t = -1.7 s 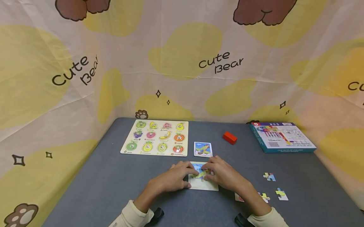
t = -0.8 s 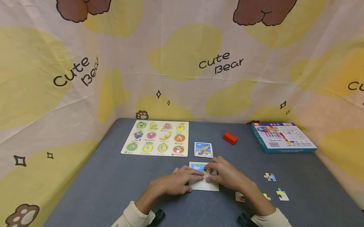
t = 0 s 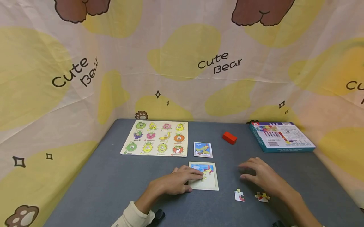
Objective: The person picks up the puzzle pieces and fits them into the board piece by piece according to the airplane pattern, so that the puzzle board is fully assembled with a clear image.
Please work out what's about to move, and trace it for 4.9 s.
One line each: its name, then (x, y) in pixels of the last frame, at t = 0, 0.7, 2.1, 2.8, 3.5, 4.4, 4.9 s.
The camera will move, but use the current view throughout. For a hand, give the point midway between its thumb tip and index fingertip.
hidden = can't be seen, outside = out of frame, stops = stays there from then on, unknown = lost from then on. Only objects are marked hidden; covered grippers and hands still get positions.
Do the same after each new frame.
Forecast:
blue and yellow puzzle piece: (269, 176) (269, 176) (270, 177) (257, 176) (226, 176) (210, 175) (209, 175)
right hand: (237, 173) (266, 176) (270, 179) (257, 179) (226, 180) (211, 178) (209, 178)

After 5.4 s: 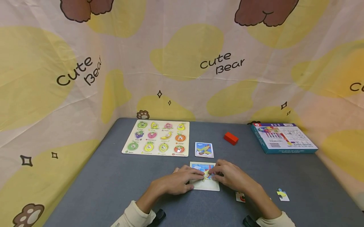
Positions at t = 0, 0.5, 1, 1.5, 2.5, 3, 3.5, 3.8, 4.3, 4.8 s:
white and red puzzle piece: (241, 197) (241, 197) (241, 197) (241, 197) (241, 197) (240, 197) (235, 193) (227, 188) (211, 184) (201, 182)
right hand: (209, 177) (209, 176) (211, 175) (212, 176) (236, 198) (239, 202) (234, 198) (227, 193) (211, 187) (201, 184)

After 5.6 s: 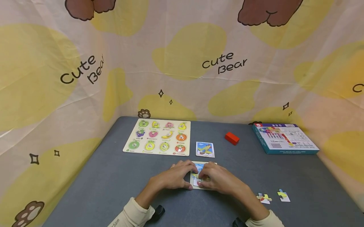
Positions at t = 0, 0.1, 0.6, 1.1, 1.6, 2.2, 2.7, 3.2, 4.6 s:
yellow, white and red puzzle piece: (264, 198) (264, 198) (264, 198) (264, 198) (264, 198) (264, 198) (264, 198) (264, 199) (235, 187)
right hand: (197, 183) (196, 183) (195, 183) (196, 183) (209, 181) (241, 189) (261, 197) (265, 202) (235, 191)

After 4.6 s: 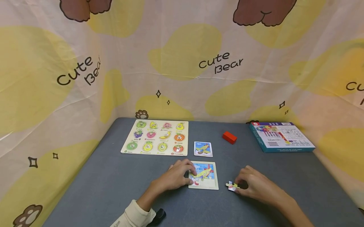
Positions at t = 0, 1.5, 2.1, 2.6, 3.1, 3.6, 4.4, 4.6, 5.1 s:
yellow, white and red puzzle piece: (233, 186) (203, 181) stops
left hand: (192, 181) (192, 180) (192, 180) (196, 182) (196, 184) (200, 186) stops
right hand: (233, 190) (204, 184) (200, 184) (203, 181) (207, 179) (233, 180) (274, 189) (278, 191) (281, 196)

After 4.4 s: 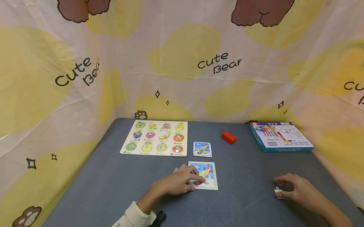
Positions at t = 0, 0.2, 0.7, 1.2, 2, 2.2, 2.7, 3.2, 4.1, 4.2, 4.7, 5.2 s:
yellow and white puzzle piece with blue tab: (279, 192) (280, 192) (280, 193) (280, 194) (278, 194) (276, 192) (250, 183) (227, 182) (212, 180) (211, 181) (209, 181) hidden
right hand: (273, 189) (277, 191) (280, 196) (281, 197) (280, 197) (277, 195) (251, 188) (228, 187) (212, 184) stops

